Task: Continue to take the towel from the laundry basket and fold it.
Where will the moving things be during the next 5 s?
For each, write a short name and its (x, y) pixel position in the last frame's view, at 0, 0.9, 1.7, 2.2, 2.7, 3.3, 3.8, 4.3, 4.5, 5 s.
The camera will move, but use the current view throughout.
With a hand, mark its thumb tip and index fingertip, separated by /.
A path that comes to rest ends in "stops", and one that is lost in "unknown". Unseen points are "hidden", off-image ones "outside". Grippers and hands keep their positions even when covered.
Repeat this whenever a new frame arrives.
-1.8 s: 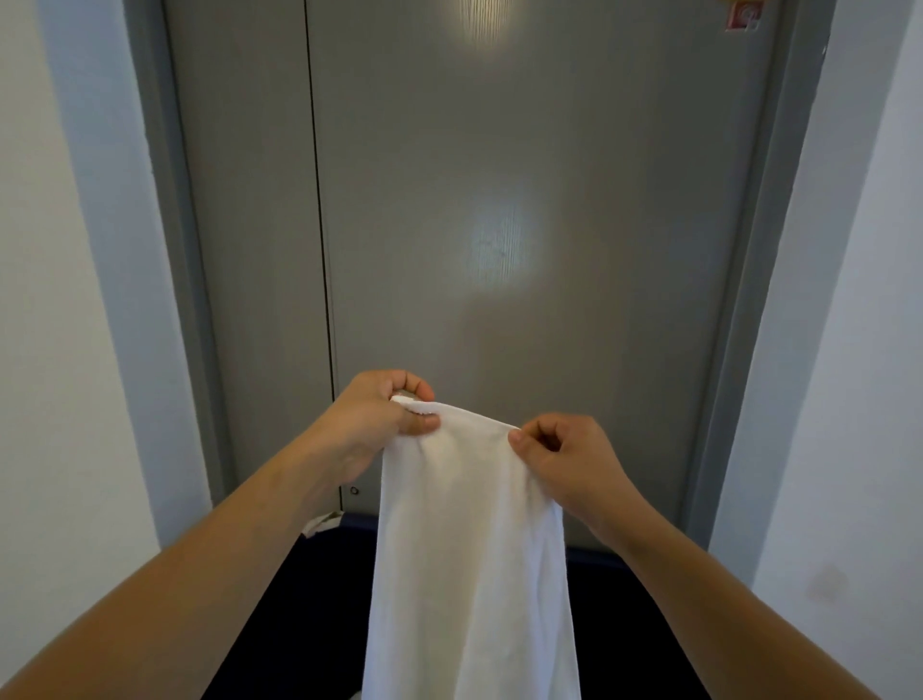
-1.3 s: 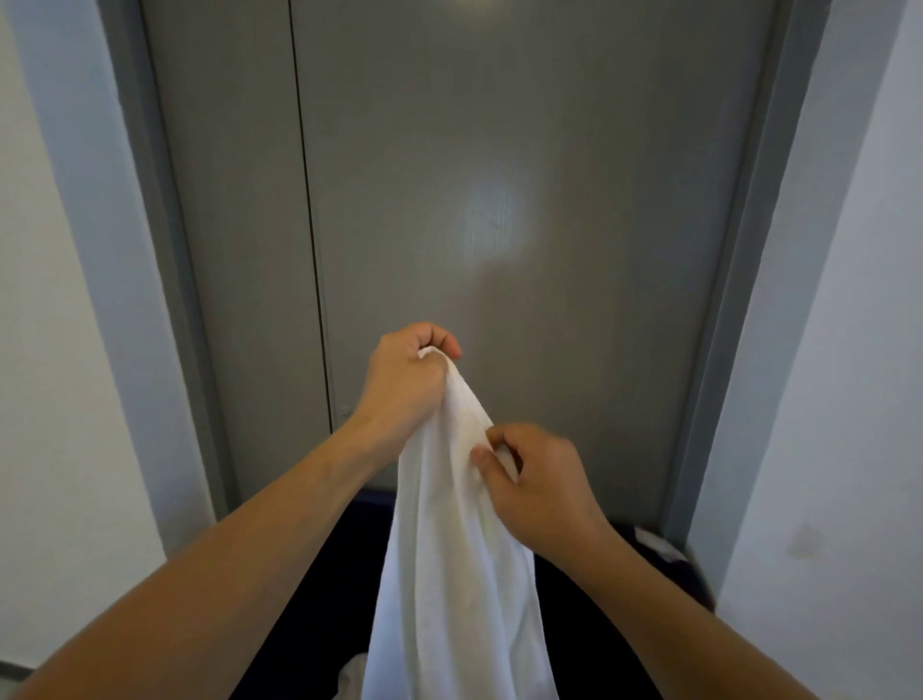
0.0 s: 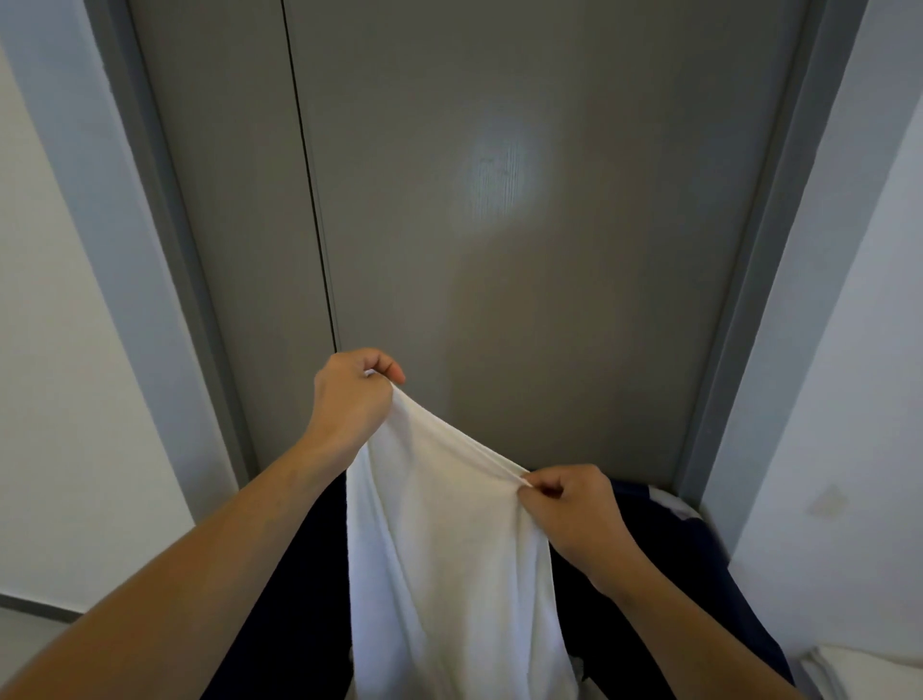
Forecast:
white towel: (450, 556) (483, 593) (459, 594) (473, 599) (495, 635) (511, 638) (478, 628) (472, 614) (468, 618) (462, 629)
left hand: (364, 393)/(402, 381) (482, 459)/(480, 467) (451, 424)/(467, 435) (409, 422)/(426, 431) (527, 579)/(530, 455) (522, 532)/(524, 519) (471, 509)/(502, 514) (420, 483)/(433, 478) (414, 488)/(421, 484) (392, 483)/(391, 483)
right hand: (530, 495)/(533, 513) (525, 484)/(515, 470) (514, 525)/(537, 557) (563, 526)/(550, 520) (519, 508)/(515, 519) (532, 511)/(547, 550) (511, 536)/(506, 524) (595, 569)/(590, 564) (612, 604)/(609, 593) (633, 588)/(637, 579)

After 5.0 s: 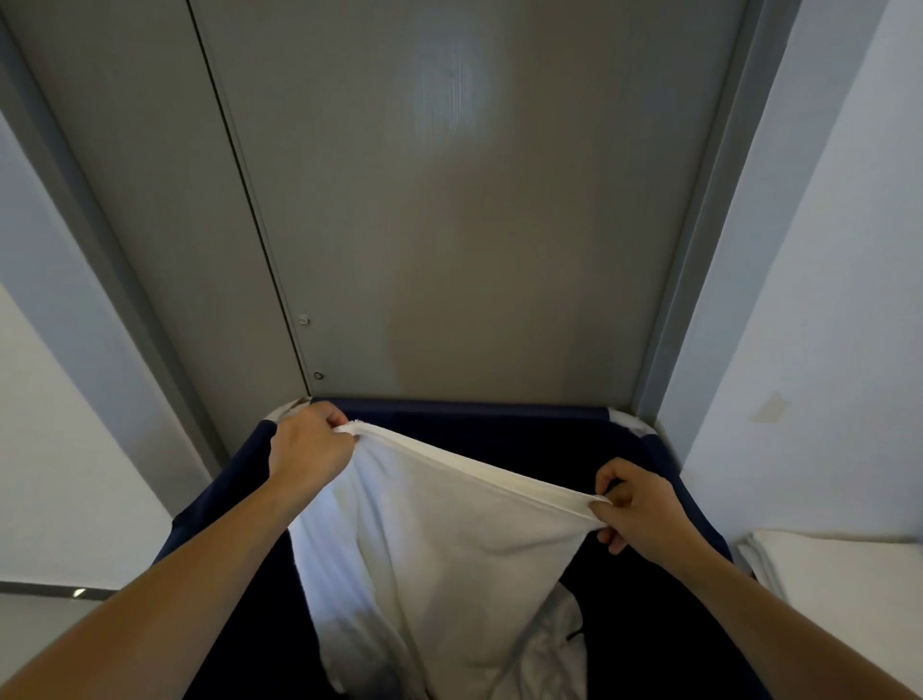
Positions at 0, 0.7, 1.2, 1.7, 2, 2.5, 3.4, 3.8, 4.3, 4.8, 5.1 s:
white towel: (433, 563) (439, 558) (434, 568) (423, 585) (437, 587) (472, 584) (484, 574) (482, 575) (464, 531) (462, 519) (476, 494)
left hand: (349, 430)/(348, 430) (352, 427)/(348, 427) (358, 445)/(346, 444) (395, 395)/(400, 433) (413, 394)/(428, 433) (445, 469)/(454, 440) (478, 437)/(483, 424) (484, 464)/(475, 432) (397, 400)/(393, 378) (366, 395)/(360, 381) (342, 338)/(336, 330)
right hand: (596, 506)/(600, 497) (611, 495)/(587, 504) (592, 537)/(589, 529) (479, 543)/(456, 515) (455, 515)/(434, 514) (485, 490)/(472, 489) (474, 434)/(486, 429) (470, 441)/(481, 438) (548, 536)/(551, 516) (590, 496)/(596, 481) (605, 391)/(619, 381)

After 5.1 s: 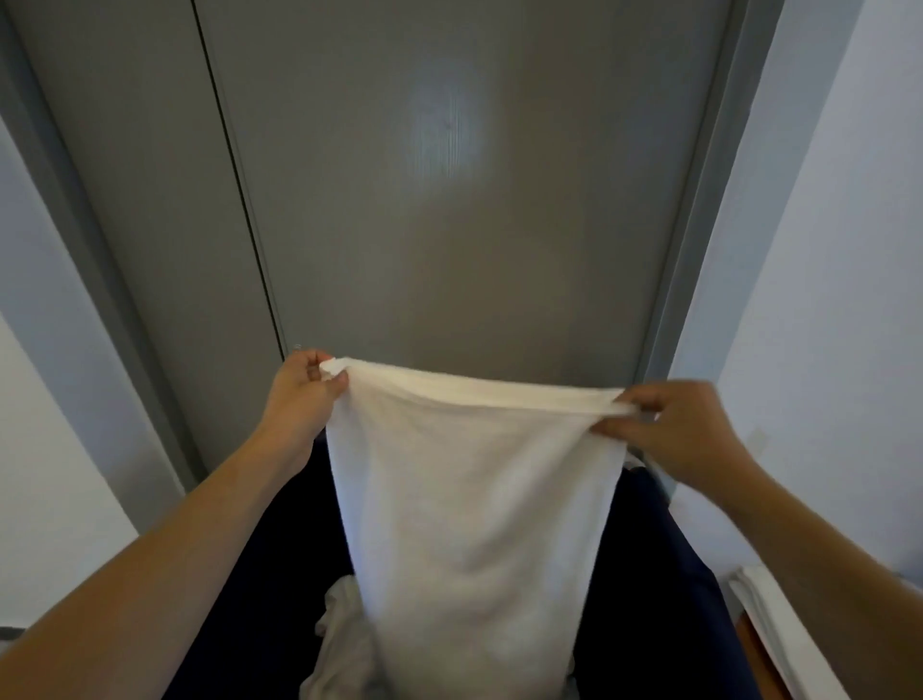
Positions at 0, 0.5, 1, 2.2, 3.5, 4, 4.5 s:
white towel: (469, 527) (545, 474) (537, 441) outside outside outside outside
left hand: (340, 370)/(335, 363) (399, 323)/(400, 315) (399, 316)/(393, 307) outside outside outside outside
right hand: (592, 425)/(606, 416) (695, 315)/(684, 318) (679, 320)/(683, 332) unknown

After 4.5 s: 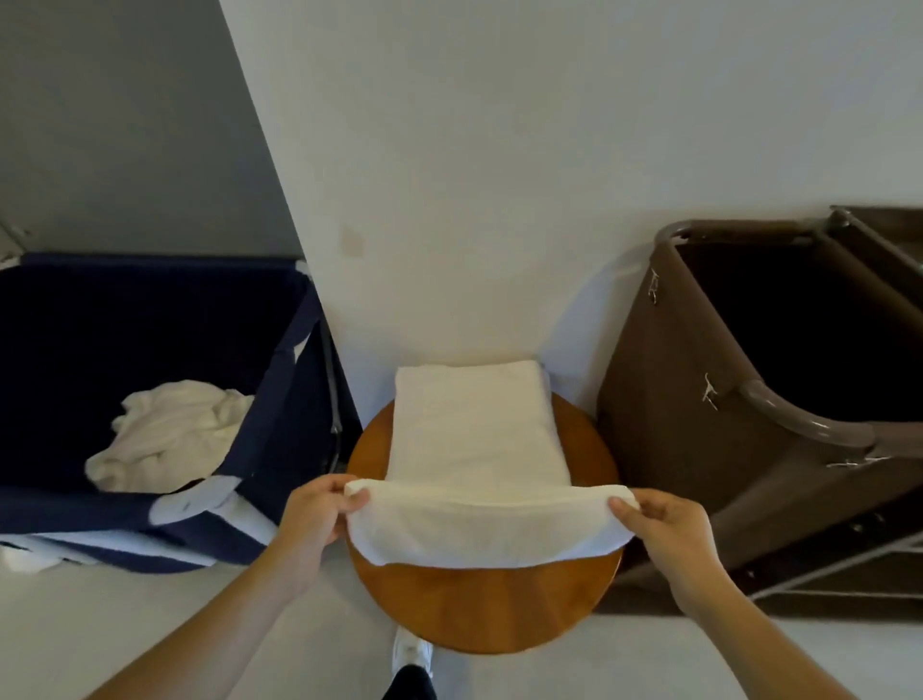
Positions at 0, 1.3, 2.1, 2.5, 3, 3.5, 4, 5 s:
white towel: (483, 483) (478, 441) (476, 435) (473, 436) (475, 439) (482, 441) (479, 451) (485, 430)
stack of folded white towels: (473, 411) (473, 411) (469, 412) (469, 413) (473, 421) (480, 434) (479, 451) (486, 439)
left hand: (364, 499)/(365, 487) (400, 459)/(389, 474) (398, 427)/(408, 433) (411, 424)/(410, 435) (421, 410)/(420, 417) (422, 429)/(398, 434) (412, 447)/(381, 444) (450, 433)/(436, 418)
right hand: (611, 502)/(614, 498) (547, 460)/(559, 475) (537, 419)/(529, 432) (535, 390)/(525, 404) (524, 367)/(526, 368) (539, 437)/(544, 443) (534, 462)/(557, 468) (502, 433)/(519, 414)

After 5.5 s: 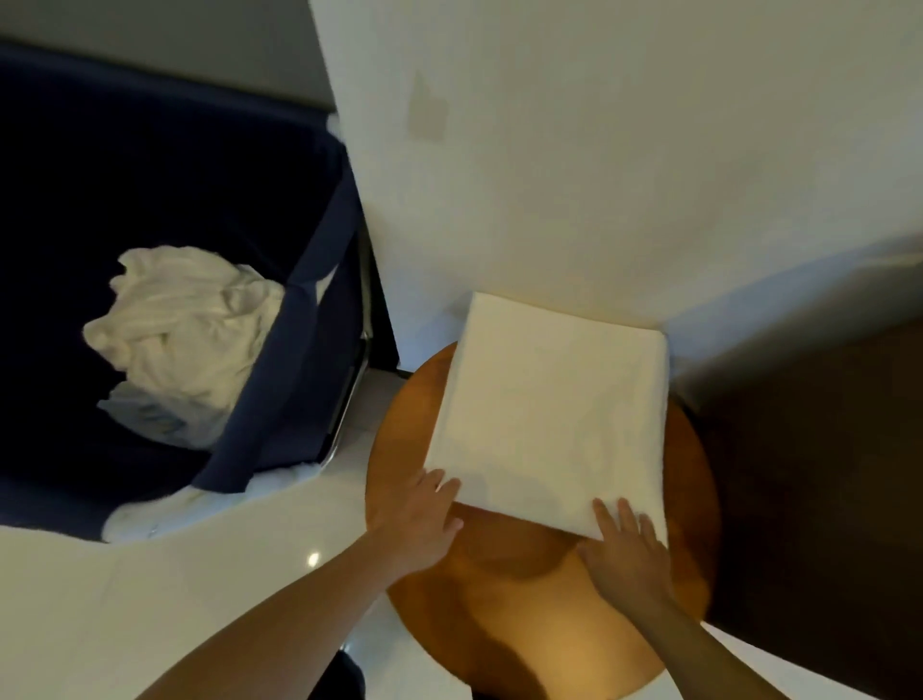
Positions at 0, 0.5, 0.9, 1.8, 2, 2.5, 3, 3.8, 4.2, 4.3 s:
white towel: (224, 354) (224, 354) (224, 354) (224, 354) (255, 335) (226, 339) outside outside outside outside
left hand: (463, 510)/(457, 469) (155, 477)/(176, 449) outside (116, 386)/(125, 379) (129, 399)/(136, 392) (120, 380)/(134, 374) outside unknown
right hand: (577, 535)/(597, 496) (267, 509)/(311, 455) (85, 431)/(114, 372) (215, 389)/(235, 378) (234, 393)/(240, 381) (213, 414)/(226, 409) outside unknown

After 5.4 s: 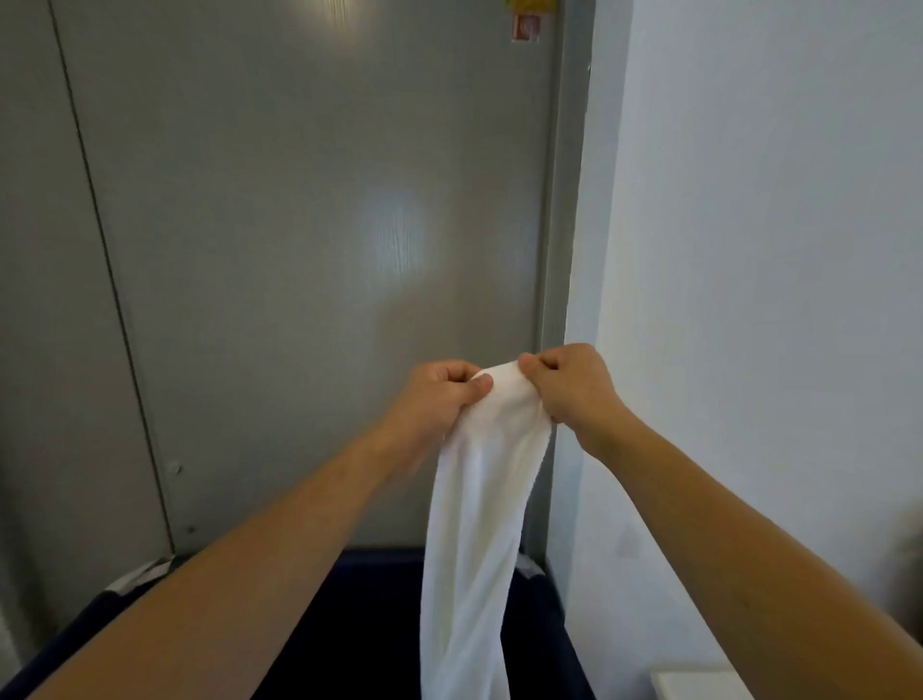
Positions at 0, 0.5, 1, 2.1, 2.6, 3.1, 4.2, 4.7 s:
white towel: (476, 527) (485, 397) (443, 313) (448, 517) (467, 547) (454, 616) (468, 570) (492, 541)
left hand: (488, 381)/(490, 393) (495, 186)/(495, 204) (470, 16)/(467, 42) (468, 349)/(460, 367) (385, 426)/(373, 454) (523, 485)/(470, 442) (442, 504)/(428, 497) (479, 507)/(470, 497)
right hand: (524, 353)/(529, 389) (522, 174)/(506, 199) outside/(462, 43) (480, 310)/(494, 337) (519, 332)/(525, 355) (468, 367)/(462, 383) (434, 376)/(448, 387) (457, 328)/(462, 343)

